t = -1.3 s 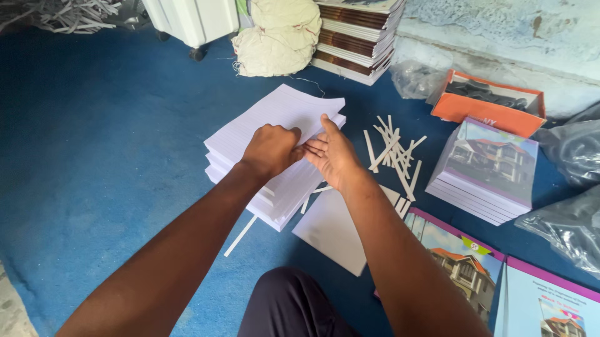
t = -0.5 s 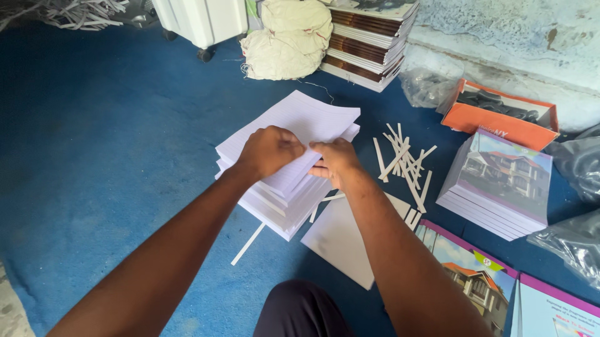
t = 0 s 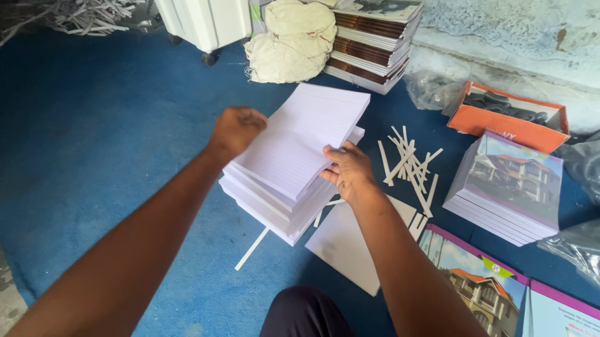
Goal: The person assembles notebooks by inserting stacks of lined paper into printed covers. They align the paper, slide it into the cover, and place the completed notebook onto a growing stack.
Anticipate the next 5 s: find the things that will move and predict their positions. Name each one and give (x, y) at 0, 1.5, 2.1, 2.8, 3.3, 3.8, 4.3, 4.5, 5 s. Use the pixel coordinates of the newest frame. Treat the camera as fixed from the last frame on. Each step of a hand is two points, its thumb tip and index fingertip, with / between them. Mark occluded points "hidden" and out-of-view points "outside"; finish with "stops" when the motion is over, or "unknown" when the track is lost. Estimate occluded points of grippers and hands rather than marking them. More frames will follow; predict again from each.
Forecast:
bundle of lined paper: (300, 139) (471, 289) (459, 292) (454, 296) (454, 280) (461, 277) (472, 286) (471, 285) (464, 292)
front cover with house picture: (472, 290) (472, 290) (472, 290) (472, 290) (472, 290) outside outside outside outside
left hand: (264, 123)/(265, 123) (440, 285)/(424, 273) (430, 296)/(411, 275) (432, 300)/(415, 275) (427, 293)/(414, 266) (435, 295)/(418, 266) (446, 302)/(427, 272) (445, 302)/(425, 272) (443, 306)/(423, 276)
right hand: (326, 149)/(329, 140) (515, 318)/(509, 303) (498, 317)/(502, 308) (497, 319)/(493, 315) (518, 336)/outside outside outside outside outside

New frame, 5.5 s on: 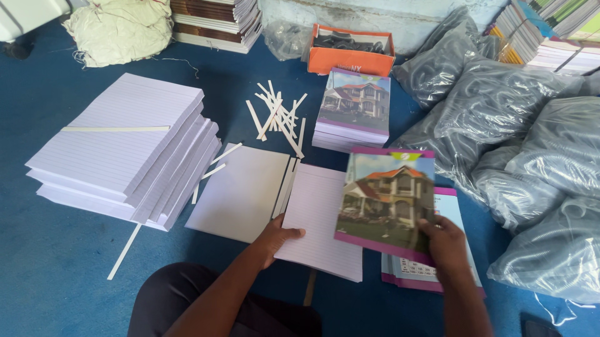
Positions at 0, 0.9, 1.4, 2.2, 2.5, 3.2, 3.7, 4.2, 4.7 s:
front cover with house picture: (387, 202) (330, 215) (321, 220) stops
light blue back cover with white reverse: (444, 213) (444, 213) (444, 213) (444, 213) (444, 213) (444, 213) (444, 213) (444, 213) (419, 238)
left hand: (306, 233)/(294, 217) (284, 214)/(290, 222) (284, 213)/(289, 222) (283, 213)/(287, 222) (284, 214)/(284, 220) (284, 215)/(282, 219) (298, 224)/(283, 219) (301, 229)/(294, 217) (300, 229)/(292, 217)
right hand: (423, 222)/(422, 221) (363, 232)/(376, 226) (351, 237)/(364, 228) (349, 238)/(367, 224) (349, 239)/(366, 223) (349, 241)/(364, 229) (348, 241)/(365, 228) (360, 234)/(376, 227) (382, 248)/(410, 237)

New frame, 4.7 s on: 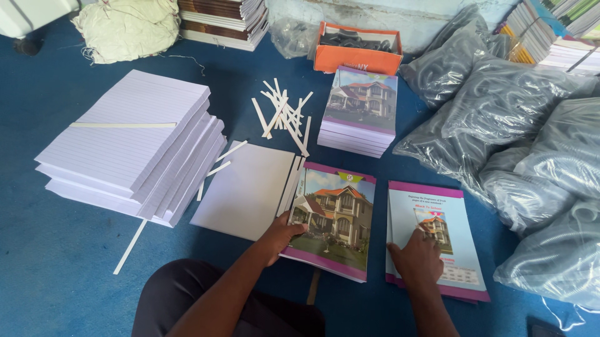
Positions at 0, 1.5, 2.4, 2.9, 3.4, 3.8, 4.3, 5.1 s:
bundle of lined paper: (328, 225) (328, 224) (325, 219) (324, 216) (303, 184) (285, 168) (316, 186) (340, 212)
front cover with house picture: (330, 219) (329, 219) (305, 212) (311, 207) (304, 182) (284, 164) (317, 183) (341, 210)
light blue back cover with white reverse: (434, 238) (392, 196) (349, 231) (366, 220) (383, 213) (373, 220) (352, 241) (340, 268)
left hand: (306, 227)/(298, 215) (307, 226)/(302, 216) (307, 227)/(302, 215) (306, 223)/(303, 209) (282, 201)/(278, 189) (260, 186)/(255, 175) (290, 204)/(288, 189) (317, 223)/(311, 208)
right hand: (388, 247)/(417, 237) (420, 204)/(423, 193) (381, 235)/(379, 234) (393, 231)/(394, 225) (407, 229)/(410, 222) (400, 233)/(402, 226) (387, 227)/(383, 227) (392, 224)/(378, 227)

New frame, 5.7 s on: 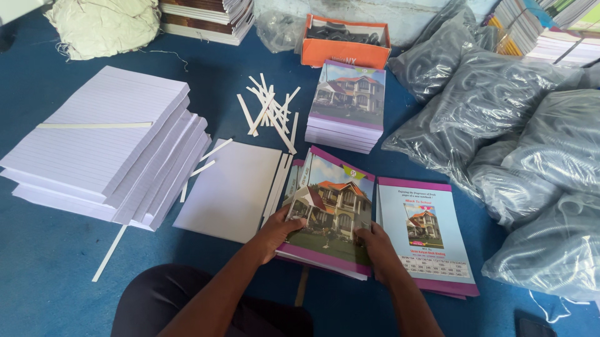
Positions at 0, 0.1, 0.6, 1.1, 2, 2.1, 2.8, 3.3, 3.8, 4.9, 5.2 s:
translucent plastic sheet: (230, 190) (230, 190) (230, 190) (230, 190) (223, 201) (223, 202) (245, 220) (296, 227) (308, 236) (322, 220) (322, 218)
left hand: (306, 222)/(299, 207) (306, 222)/(301, 208) (299, 217)/(295, 222) (261, 219)/(249, 196) (246, 211)/(246, 216) (244, 208)/(244, 210) (277, 207)/(269, 212) (326, 232)/(316, 231) (298, 217)/(295, 212) (284, 228)/(275, 207) (288, 227)/(281, 207)

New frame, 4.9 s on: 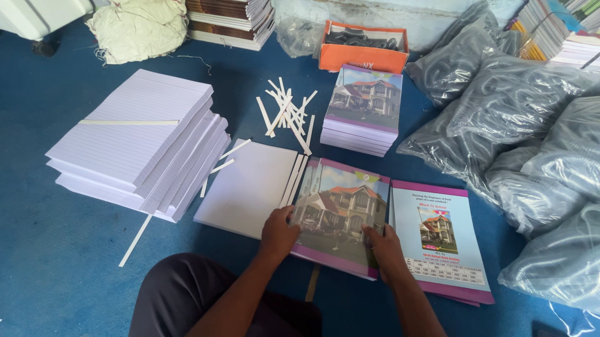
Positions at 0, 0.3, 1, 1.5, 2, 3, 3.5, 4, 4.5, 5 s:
bundle of lined paper: (339, 221) (339, 220) (343, 208) (342, 194) (340, 199) (350, 193) (351, 195) (348, 196) (344, 197) (341, 198)
front cover with house picture: (341, 218) (340, 217) (343, 206) (340, 202) (340, 211) (349, 204) (351, 206) (347, 207) (343, 207) (340, 209)
translucent plastic sheet: (337, 213) (338, 212) (340, 205) (340, 202) (340, 211) (349, 204) (351, 206) (347, 207) (343, 207) (340, 209)
left hand: (299, 227)/(291, 206) (303, 226)/(297, 207) (304, 220)/(300, 210) (292, 202)/(271, 184) (304, 196)/(290, 181) (305, 195)/(301, 182) (293, 196)/(290, 173) (287, 194)/(290, 180) (283, 195)/(291, 187) (281, 195)/(290, 188)
right hand: (364, 227)/(369, 227) (364, 230)/(370, 228) (370, 216)/(383, 202) (371, 194)/(359, 173) (366, 202)/(357, 179) (393, 203)/(400, 197) (407, 209)/(403, 199) (402, 213)/(398, 205) (397, 213)/(392, 206) (395, 200)/(408, 161)

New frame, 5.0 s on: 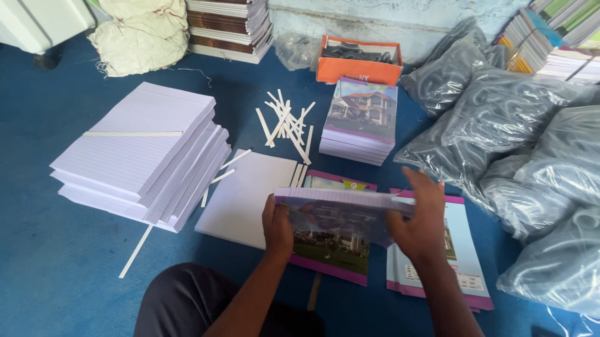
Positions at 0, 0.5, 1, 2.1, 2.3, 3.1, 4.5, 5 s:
bundle of lined paper: (341, 206) (342, 206) (342, 206) (335, 206) (335, 207) (343, 201) (361, 193) (361, 191)
front cover with house picture: (341, 217) (341, 216) (341, 217) (335, 217) (331, 218) (340, 213) (358, 206) (359, 204)
translucent plastic sheet: (341, 217) (341, 216) (341, 217) (335, 217) (331, 218) (340, 213) (358, 206) (359, 204)
left hand: (282, 204)/(291, 197) (281, 202)/(289, 195) (283, 205)/(289, 194) (287, 205)/(294, 195) (286, 204)/(294, 197) (288, 207)/(270, 193) (326, 202)/(319, 183) (327, 201)/(320, 184)
right hand: (394, 207)/(406, 169) (395, 215)/(420, 185) (391, 222)/(390, 214) (358, 198)/(368, 160) (325, 223)/(333, 168) (350, 202)/(354, 194) (374, 215)/(389, 202) (378, 211)/(383, 205)

